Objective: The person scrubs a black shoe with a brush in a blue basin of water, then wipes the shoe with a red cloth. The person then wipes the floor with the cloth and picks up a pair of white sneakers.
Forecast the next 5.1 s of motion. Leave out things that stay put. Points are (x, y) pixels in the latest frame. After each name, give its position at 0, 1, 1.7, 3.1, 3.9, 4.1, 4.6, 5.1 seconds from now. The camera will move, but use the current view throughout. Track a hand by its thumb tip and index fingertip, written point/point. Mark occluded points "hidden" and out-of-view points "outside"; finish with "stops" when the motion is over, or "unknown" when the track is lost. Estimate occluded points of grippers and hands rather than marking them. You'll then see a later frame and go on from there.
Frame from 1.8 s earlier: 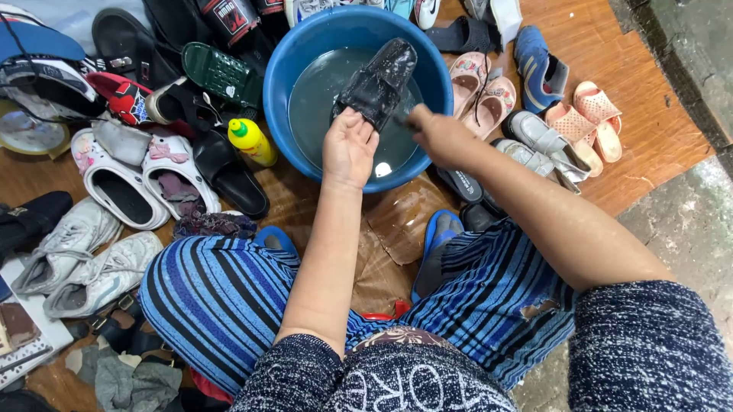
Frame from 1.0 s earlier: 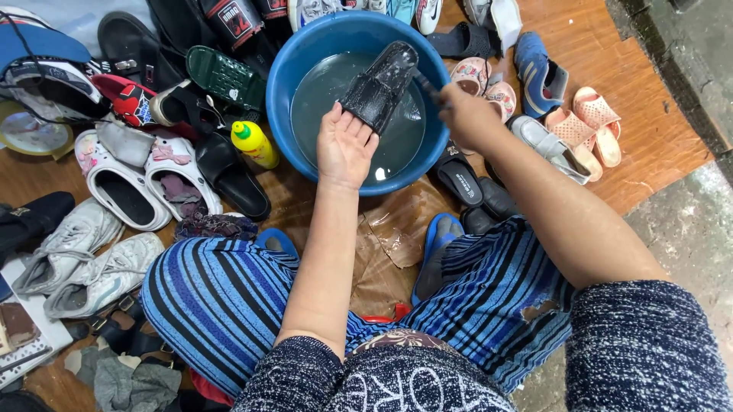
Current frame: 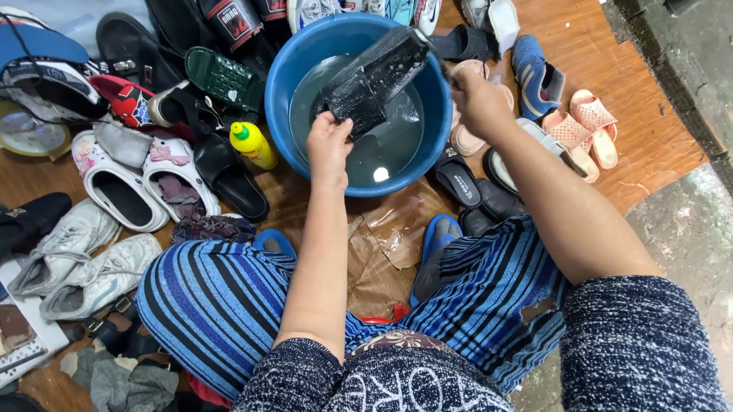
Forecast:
black slide sandal: (373, 82) (382, 90) (328, 118) (285, 116) (302, 99) (307, 99) stops
dark toothbrush: (436, 55) (443, 56) (416, 130) (357, 134) (353, 104) (343, 89) (338, 116) (372, 155)
left hand: (348, 122)/(345, 113) (351, 129)/(348, 123) (314, 121)/(302, 116) (271, 97)/(271, 101) (297, 119)/(296, 122) (307, 117)/(302, 120) (310, 109)/(310, 111) (307, 114)/(307, 115)
right hand: (454, 96)/(457, 88) (457, 88)/(455, 80) (443, 145)/(442, 141) (380, 159)/(378, 149) (389, 131)/(381, 117) (377, 120)/(370, 106) (347, 140)/(343, 125) (384, 163)/(386, 164)

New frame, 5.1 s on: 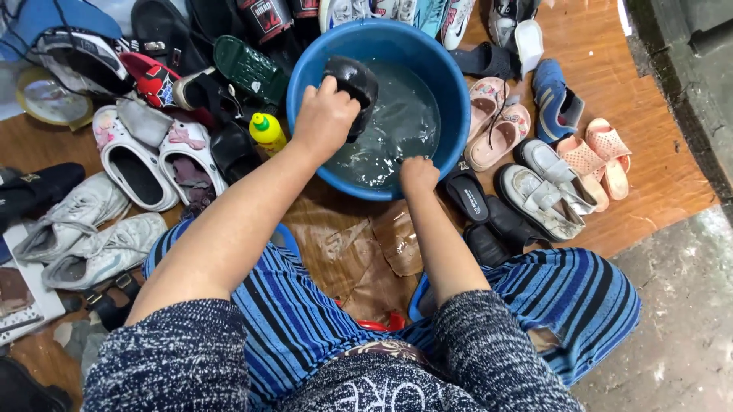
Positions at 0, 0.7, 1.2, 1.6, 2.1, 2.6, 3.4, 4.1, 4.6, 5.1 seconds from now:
black slide sandal: (356, 92) (345, 85) (343, 80) (341, 74) (335, 80) (334, 81) (339, 73) (360, 121) (352, 128) (337, 120)
dark toothbrush: (400, 157) (368, 105) (372, 109) (371, 107) (382, 166) (354, 116) (380, 128) (394, 113) (386, 106) (404, 141)
left hand: (352, 109)/(351, 110) (343, 98)/(342, 113) (343, 100)/(341, 99) (338, 93)/(341, 91) (335, 99)/(337, 95) (328, 96)/(334, 93) (331, 92)/(336, 90) (341, 114)/(344, 105) (318, 123)/(310, 110) (305, 125)/(300, 101)
right hand: (411, 166)/(412, 168) (378, 146)/(378, 115) (373, 155)/(377, 124) (373, 154)/(378, 125) (400, 173)/(398, 178) (356, 147)/(358, 128) (381, 155)/(378, 147) (375, 136)/(382, 143) (372, 142)/(376, 144) (409, 154)/(410, 154)

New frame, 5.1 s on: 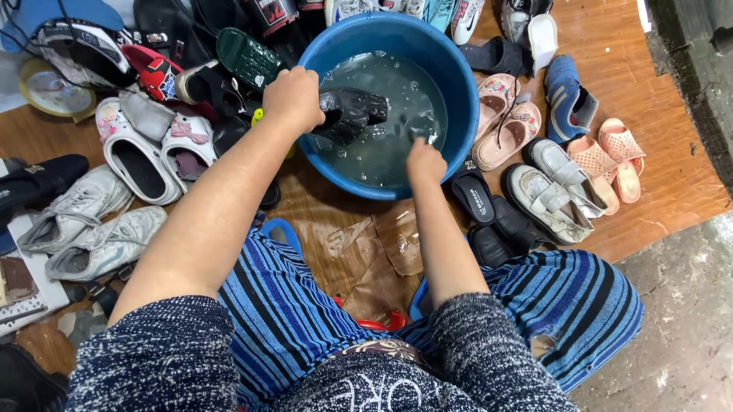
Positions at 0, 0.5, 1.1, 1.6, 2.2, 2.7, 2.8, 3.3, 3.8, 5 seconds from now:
black slide sandal: (346, 112) (336, 110) (348, 103) (351, 100) (335, 99) (346, 95) (347, 95) (347, 101) (339, 101) (348, 102)
dark toothbrush: (413, 136) (360, 122) (355, 110) (375, 108) (390, 119) (392, 111) (397, 108) (410, 123) (388, 109) (410, 134)
left hand: (313, 117)/(309, 93) (319, 113)/(306, 93) (323, 115)/(313, 87) (315, 113)/(309, 89) (305, 113)/(292, 89) (310, 108)/(298, 89) (310, 111)/(300, 94) (306, 113)/(297, 96) (308, 111)/(297, 89) (315, 119)/(307, 93)
right hand: (418, 149)/(419, 150) (375, 149)/(368, 129) (376, 145)/(372, 127) (389, 142)/(388, 126) (409, 149)/(405, 139) (403, 142)/(402, 127) (409, 139)/(406, 125) (423, 142)/(421, 140) (405, 139)/(403, 125) (425, 149)/(421, 149)

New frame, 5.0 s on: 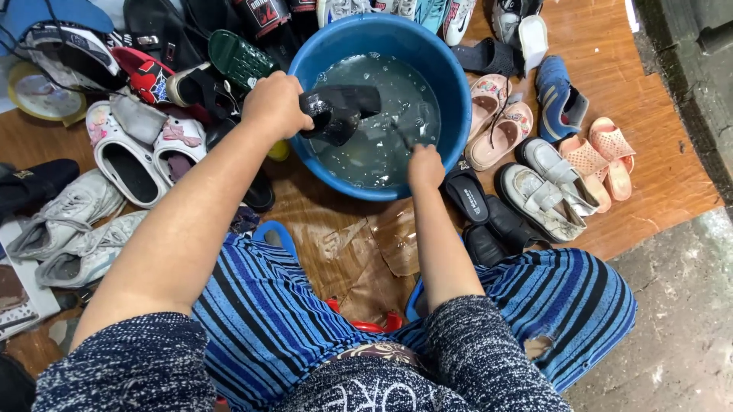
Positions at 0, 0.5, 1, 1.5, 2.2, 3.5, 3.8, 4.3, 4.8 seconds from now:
black slide sandal: (338, 109) (330, 111) (338, 111) (335, 101) (332, 103) (346, 117) (364, 120) (364, 116) (356, 105)
dark toothbrush: (403, 137) (369, 124) (368, 119) (376, 116) (354, 119) (351, 92) (385, 89) (404, 85) (389, 159)
left hand: (304, 127)/(296, 101) (303, 126)/(287, 100) (305, 124)/(294, 103) (304, 120)/(290, 99) (311, 122)/(291, 103) (343, 96)/(324, 112) (335, 111)/(335, 84) (348, 132)/(352, 99) (347, 117)/(339, 86)
right hand: (419, 153)/(414, 152) (379, 150)/(377, 134) (376, 147)/(375, 133) (384, 150)/(384, 135) (371, 147)/(367, 130) (344, 146)/(361, 120) (367, 138)/(386, 115) (381, 126)/(408, 96) (404, 165)/(404, 168)

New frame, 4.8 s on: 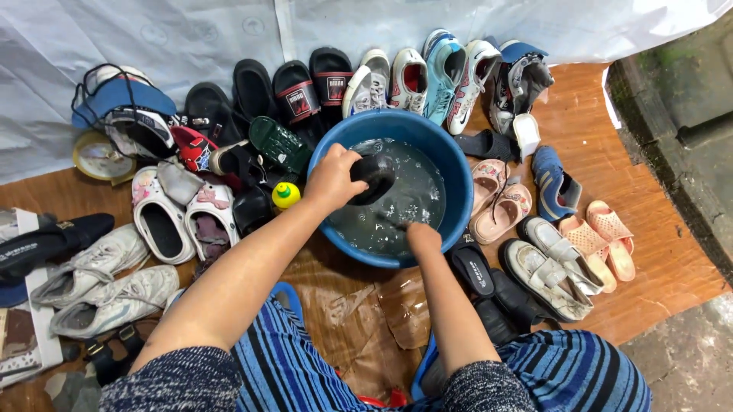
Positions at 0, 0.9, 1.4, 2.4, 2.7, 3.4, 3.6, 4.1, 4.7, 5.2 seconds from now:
black slide sandal: (371, 177) (372, 162) (366, 169) (361, 173) (357, 173) (369, 183) (368, 186) (365, 175) (359, 171) (362, 163)
dark toothbrush: (396, 224) (396, 176) (386, 173) (393, 226) (399, 179) (399, 177) (388, 180) (393, 176) (382, 184) (399, 230)
left hand: (363, 188)/(357, 162) (365, 179)/(355, 160) (364, 180)/(352, 160) (354, 179)/(343, 161) (350, 177)/(340, 163) (358, 180)/(346, 174) (359, 180)/(346, 175) (356, 181)/(346, 166) (344, 184)/(342, 163) (338, 182)/(335, 159)
right hand: (410, 230)/(410, 233) (410, 198)/(407, 185) (402, 197)/(399, 187) (408, 234)/(407, 236) (415, 201)/(409, 189) (409, 203)/(408, 192) (400, 204)/(398, 193) (406, 206)/(403, 197) (395, 211)/(389, 201) (417, 231)/(416, 237)

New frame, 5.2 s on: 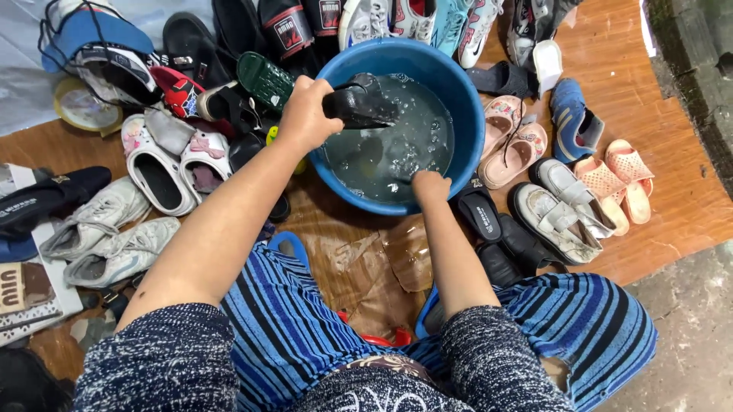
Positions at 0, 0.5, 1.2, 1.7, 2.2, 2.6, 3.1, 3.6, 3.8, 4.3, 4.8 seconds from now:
black slide sandal: (360, 104) (353, 106) (358, 105) (356, 108) (347, 107) (357, 105) (354, 112) (356, 104) (359, 106) (353, 122) (349, 112)
dark toothbrush: (402, 180) (382, 127) (395, 133) (396, 183) (379, 128) (394, 135) (395, 177) (400, 137) (412, 130) (398, 173) (400, 138)
right hand: (421, 181)/(420, 187) (399, 150)/(392, 141) (404, 153)/(400, 145) (414, 187)/(412, 186) (393, 153)/(387, 144) (404, 153)/(399, 146) (418, 183)/(415, 184) (406, 160)/(403, 152) (420, 155)/(416, 150) (411, 179)/(406, 179) (409, 162)/(408, 159)

